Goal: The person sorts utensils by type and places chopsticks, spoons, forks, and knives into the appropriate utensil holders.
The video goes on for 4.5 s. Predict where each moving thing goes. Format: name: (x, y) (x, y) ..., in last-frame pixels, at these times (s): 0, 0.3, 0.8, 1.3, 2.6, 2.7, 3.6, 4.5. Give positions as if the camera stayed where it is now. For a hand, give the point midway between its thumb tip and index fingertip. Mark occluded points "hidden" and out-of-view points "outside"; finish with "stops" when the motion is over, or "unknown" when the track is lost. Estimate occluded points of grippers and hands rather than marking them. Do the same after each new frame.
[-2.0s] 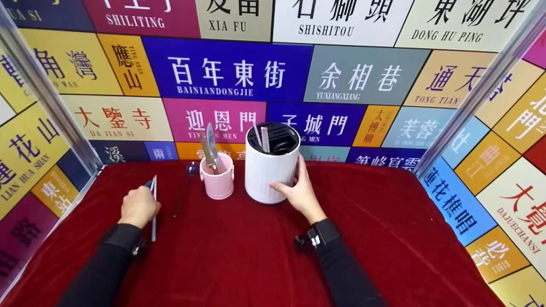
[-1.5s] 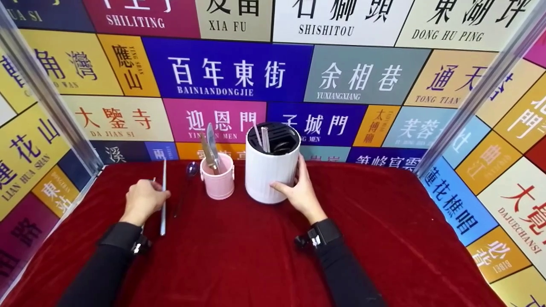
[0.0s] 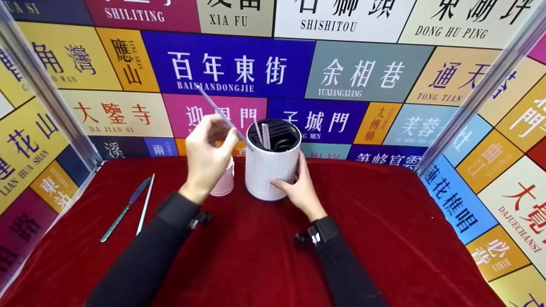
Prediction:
silver metal chopstick: (224, 115) (231, 118) (243, 121) (253, 129) (260, 133) stops
left hand: (238, 123) (245, 120) (254, 123) (263, 134) (243, 148) (238, 149) (176, 170) (156, 204)

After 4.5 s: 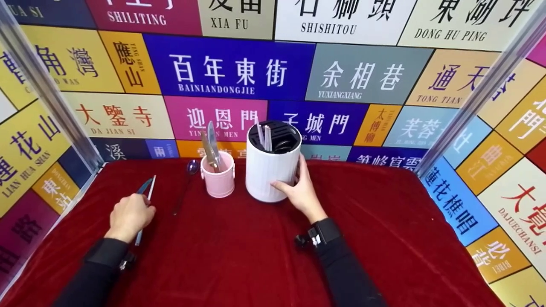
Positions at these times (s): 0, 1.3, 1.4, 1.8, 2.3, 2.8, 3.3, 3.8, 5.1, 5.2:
silver metal chopstick: (147, 210) (166, 190) (171, 187) (194, 169) (221, 156) (232, 139) (225, 116) (237, 122) (259, 133) (260, 133)
left hand: (157, 206) (175, 188) (179, 185) (196, 177) (224, 163) (240, 148) (245, 128) (252, 127) (265, 136) (265, 135)

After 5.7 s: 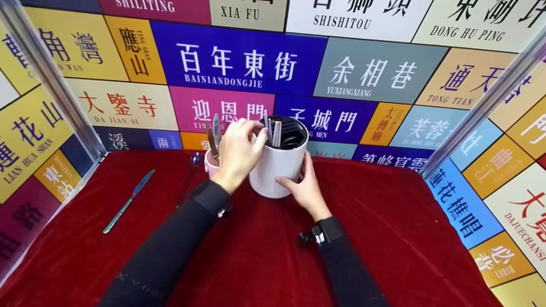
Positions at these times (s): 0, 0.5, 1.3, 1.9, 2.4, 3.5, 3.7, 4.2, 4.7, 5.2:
long dark purple spoon: (189, 176) (189, 176) (189, 176) (189, 176) (189, 176) (189, 176) (189, 176) (187, 176) (187, 173) (179, 145)
left hand: (270, 124) (267, 129) (245, 154) (214, 164) (159, 170) (193, 172) (197, 172) (194, 176) (196, 174) (187, 145)

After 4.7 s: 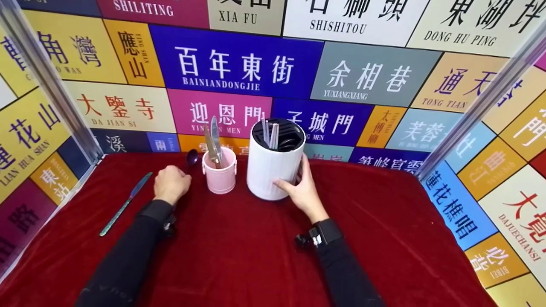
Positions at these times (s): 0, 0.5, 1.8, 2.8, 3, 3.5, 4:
long dark purple spoon: (185, 174) (178, 145) (251, 119) (297, 134) (297, 135) (298, 132) (295, 135)
left hand: (193, 176) (185, 147) (262, 114) (311, 129) (307, 130) (302, 133) (303, 136)

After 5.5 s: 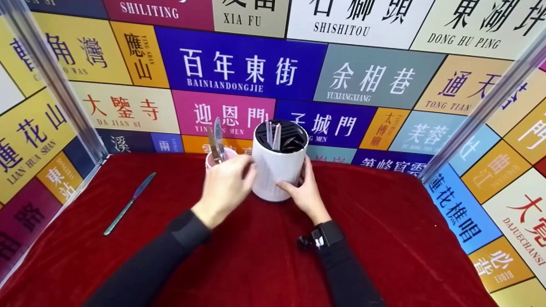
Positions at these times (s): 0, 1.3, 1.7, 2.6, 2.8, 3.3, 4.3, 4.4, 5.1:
iridescent table knife: (131, 202) (131, 202) (131, 202) (137, 194) (137, 195) (133, 199) (140, 189) (144, 184) (179, 162)
left hand: (260, 160) (153, 189) (144, 196) (137, 195) (138, 197) (131, 201) (146, 193) (153, 186) (186, 165)
right hand: (295, 162) (296, 163) (295, 163) (298, 161) (298, 161) (298, 161) (299, 159) (300, 157) (260, 179)

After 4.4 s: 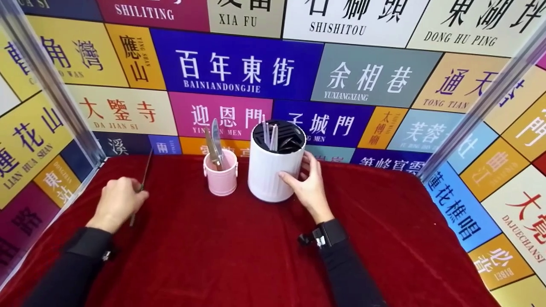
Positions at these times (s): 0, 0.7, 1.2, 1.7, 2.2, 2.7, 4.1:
iridescent table knife: (142, 187) (176, 164) (196, 143) (212, 132) (219, 141) (224, 145) (232, 149)
left hand: (151, 188) (184, 167) (205, 148) (219, 138) (226, 149) (230, 158) (229, 161)
right hand: (298, 158) (258, 180) (236, 175) (238, 172) (235, 174) (236, 176) (237, 178)

